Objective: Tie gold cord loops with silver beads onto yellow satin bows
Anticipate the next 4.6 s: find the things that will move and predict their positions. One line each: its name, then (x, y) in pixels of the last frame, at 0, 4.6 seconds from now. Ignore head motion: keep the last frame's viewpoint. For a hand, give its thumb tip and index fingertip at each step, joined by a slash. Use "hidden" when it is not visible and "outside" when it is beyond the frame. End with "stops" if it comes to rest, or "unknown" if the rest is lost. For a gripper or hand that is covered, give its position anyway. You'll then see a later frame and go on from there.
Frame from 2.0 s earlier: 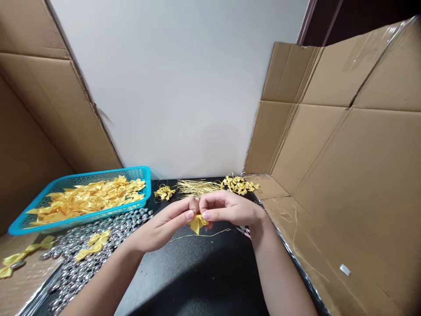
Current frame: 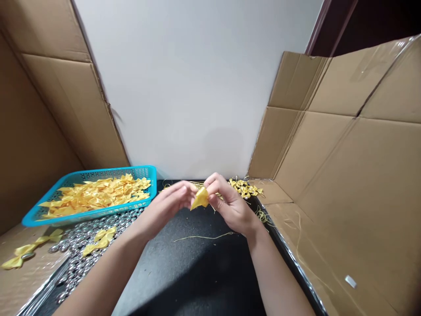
right hand: (208, 197)/(206, 207) (197, 230)/(201, 224)

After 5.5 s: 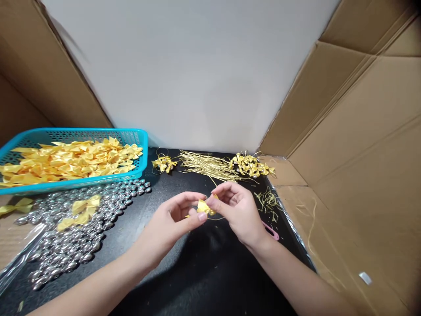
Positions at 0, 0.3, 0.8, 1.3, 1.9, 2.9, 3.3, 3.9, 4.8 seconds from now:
yellow satin bow: (205, 207) (199, 194) (193, 220) (194, 209) (194, 216) (184, 227) (184, 227) (183, 234) (185, 239)
left hand: (209, 212)/(205, 202) (201, 200)/(193, 205) (199, 212)/(200, 216) (192, 203)/(181, 215) (189, 212)/(191, 215) (186, 222)/(184, 231) (186, 220)/(184, 230) (187, 228)/(182, 239) (190, 223)/(180, 233)
right hand: (204, 202)/(213, 196) (196, 209)/(203, 199) (207, 212)/(197, 218) (199, 207)/(205, 206) (201, 211)/(199, 213) (196, 221)/(194, 223) (202, 217)/(197, 224) (196, 225)/(200, 230) (196, 234)/(204, 235)

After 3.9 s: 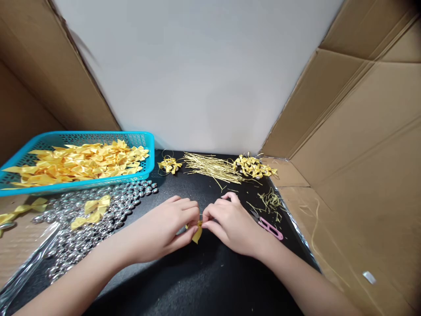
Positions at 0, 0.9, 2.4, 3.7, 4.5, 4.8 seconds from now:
yellow satin bow: (197, 229) (200, 232) (207, 207) (100, 207) stops
left hand: (196, 226)/(192, 237) (200, 220)/(190, 231) (208, 206)/(205, 206) unknown
right hand: (204, 224)/(208, 229) (205, 232)/(213, 233) (202, 204)/(203, 209) (198, 213)/(198, 215) (205, 215)/(205, 219) (203, 214)/(206, 219)

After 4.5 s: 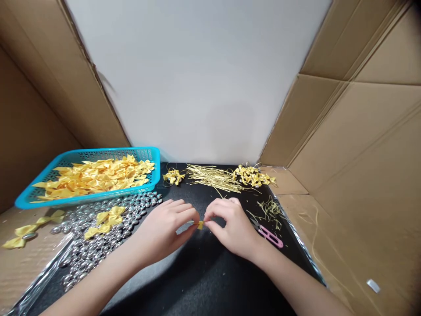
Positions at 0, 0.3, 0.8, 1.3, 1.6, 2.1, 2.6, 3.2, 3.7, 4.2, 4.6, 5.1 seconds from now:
yellow satin bow: (201, 225) (201, 224) (204, 215) (202, 229) (200, 228) (203, 233) (201, 245) (202, 234) (202, 234) (200, 238) stops
left hand: (194, 223)/(193, 229) (194, 220)/(193, 227) (195, 217)/(192, 229) (196, 221)/(197, 226) (197, 222)/(197, 228) (204, 228)/(196, 235) (205, 238)/(196, 247) (204, 228)/(192, 238) (204, 227)/(192, 238) (202, 228)/(195, 240) (205, 229)/(193, 238) (203, 226)/(192, 236)
right hand: (207, 222)/(207, 226) (205, 220)/(208, 225) (206, 215)/(206, 219) (201, 225)/(208, 229) (200, 229)/(207, 231) (200, 230)/(206, 231) (199, 237)/(207, 240) (205, 226)/(212, 232) (206, 227)/(212, 233) (200, 235)/(209, 236) (201, 234)/(208, 238) (201, 232)/(208, 238)

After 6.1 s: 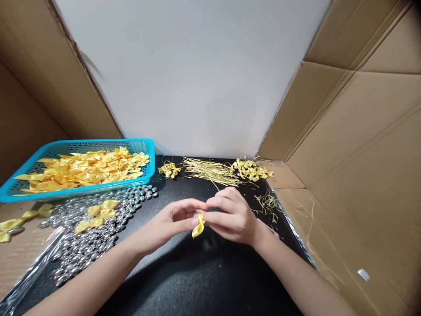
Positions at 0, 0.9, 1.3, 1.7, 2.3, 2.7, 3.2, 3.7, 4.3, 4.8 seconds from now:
yellow satin bow: (199, 225) (199, 215) (200, 217) (199, 216) (198, 219) (116, 214) hidden hidden hidden hidden
yellow satin bow: hidden hidden hidden hidden hidden hidden hidden (153, 143) (215, 167) (211, 193)
left hand: (201, 218)/(206, 213) (199, 211)/(199, 215) (197, 216)/(197, 218) (197, 211)/(194, 218) (195, 216)/(193, 221) (127, 209)/(129, 212) (125, 159)/(123, 153) (157, 155)/(151, 159) (214, 173)/(207, 162) (211, 188)/(210, 187)
right hand: (206, 219)/(203, 223) (202, 218)/(204, 219) (199, 222)/(204, 220) (201, 218)/(205, 219) (201, 218)/(204, 223) (202, 219)/(196, 211) (206, 217)/(201, 218) (233, 182)/(231, 177) (212, 173)/(216, 183) (210, 196)/(219, 204)

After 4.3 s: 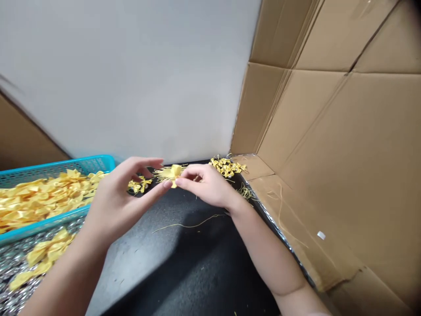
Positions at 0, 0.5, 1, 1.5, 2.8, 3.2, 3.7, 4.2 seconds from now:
yellow satin bow: (174, 175) (174, 202) (168, 196) (170, 188) (173, 202) (172, 208) stops
left hand: (172, 181)/(166, 171) (172, 197)/(174, 196) (159, 185)/(167, 185) (175, 194)/(175, 189) (168, 202)/(165, 208) (170, 207)/(162, 215) (169, 207)/(164, 215) (167, 204)/(165, 213)
right hand: (170, 182)/(178, 191) (173, 205)/(184, 211) (175, 195)/(183, 202) (169, 188)/(178, 199) (180, 196)/(176, 201) (177, 201)/(182, 205) stops

